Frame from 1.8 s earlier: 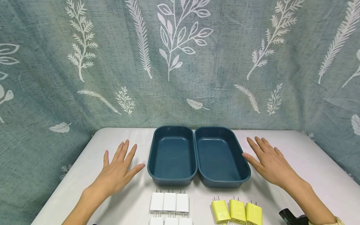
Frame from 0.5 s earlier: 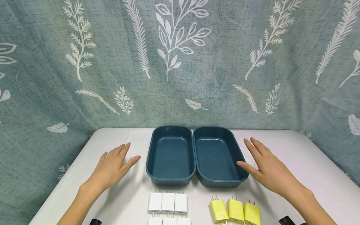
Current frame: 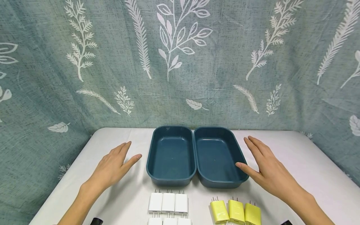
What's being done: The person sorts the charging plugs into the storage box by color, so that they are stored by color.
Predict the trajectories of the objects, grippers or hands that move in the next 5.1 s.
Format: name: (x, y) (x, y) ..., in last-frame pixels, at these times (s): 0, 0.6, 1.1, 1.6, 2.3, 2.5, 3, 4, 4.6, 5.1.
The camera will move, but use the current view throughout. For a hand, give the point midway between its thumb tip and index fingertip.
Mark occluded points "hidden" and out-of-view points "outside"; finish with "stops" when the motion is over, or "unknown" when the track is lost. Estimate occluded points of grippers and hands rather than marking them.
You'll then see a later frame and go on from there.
left hand: (140, 147) (141, 144) (145, 142) (147, 144) (152, 145) (152, 145) (154, 148) (156, 149) stops
right hand: (242, 150) (242, 150) (241, 152) (235, 157) (224, 166) (222, 169) (217, 174) (206, 186) (202, 191) (192, 201)

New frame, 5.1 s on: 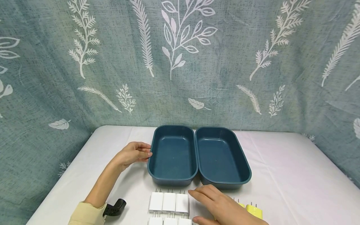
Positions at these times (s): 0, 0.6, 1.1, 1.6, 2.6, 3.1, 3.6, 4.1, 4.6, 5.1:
white charging plug: (182, 203) (182, 203) (182, 203) (181, 203) (187, 201) (188, 200) (187, 188) (184, 167) (171, 156) (162, 160)
right hand: (194, 201) (189, 205) (187, 201) (186, 200) (190, 197) (193, 196) (194, 185) (190, 165) (177, 155) (168, 158)

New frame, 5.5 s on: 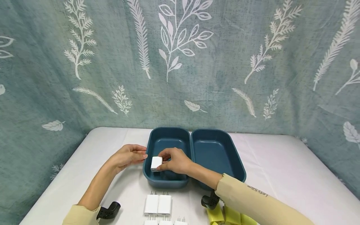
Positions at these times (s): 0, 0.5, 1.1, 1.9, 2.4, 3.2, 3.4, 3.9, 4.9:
white charging plug: (156, 164) (156, 165) (157, 166) (154, 169) stops
right hand: (163, 162) (162, 164) (163, 164) (160, 167) (160, 166) (162, 159) (163, 158) (164, 173) (169, 203)

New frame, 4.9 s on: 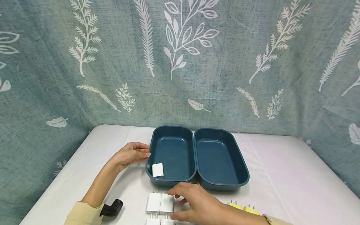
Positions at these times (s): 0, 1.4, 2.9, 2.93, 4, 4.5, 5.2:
white charging plug: (167, 204) (167, 203) (167, 197) (167, 197) (177, 162) (174, 162) (170, 168)
right hand: (173, 202) (172, 201) (174, 194) (174, 194) (184, 162) (181, 160) (175, 166)

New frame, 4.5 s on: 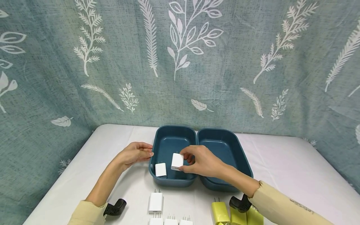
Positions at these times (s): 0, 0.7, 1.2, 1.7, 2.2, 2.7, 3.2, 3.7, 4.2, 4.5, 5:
white charging plug: (177, 162) (173, 168) stops
white charging plug: (186, 223) (186, 223) (186, 223) (186, 223) (186, 223) (186, 223) (186, 223) (186, 223) (186, 223) (187, 221) (190, 198)
right hand: (184, 161) (178, 166) (176, 166) (175, 165) (182, 169) (195, 196) (194, 217) (191, 221) (191, 221) (193, 218) (195, 196)

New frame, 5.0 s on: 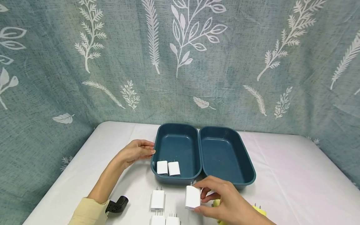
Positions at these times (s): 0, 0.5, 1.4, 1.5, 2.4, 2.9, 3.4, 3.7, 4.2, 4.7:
white charging plug: (193, 197) (189, 165) (185, 159) (185, 160) (186, 164) (185, 167) (187, 171) stops
right hand: (197, 194) (194, 164) (189, 158) (190, 158) (190, 162) (189, 165) (188, 161) (188, 157) (188, 163) (182, 192)

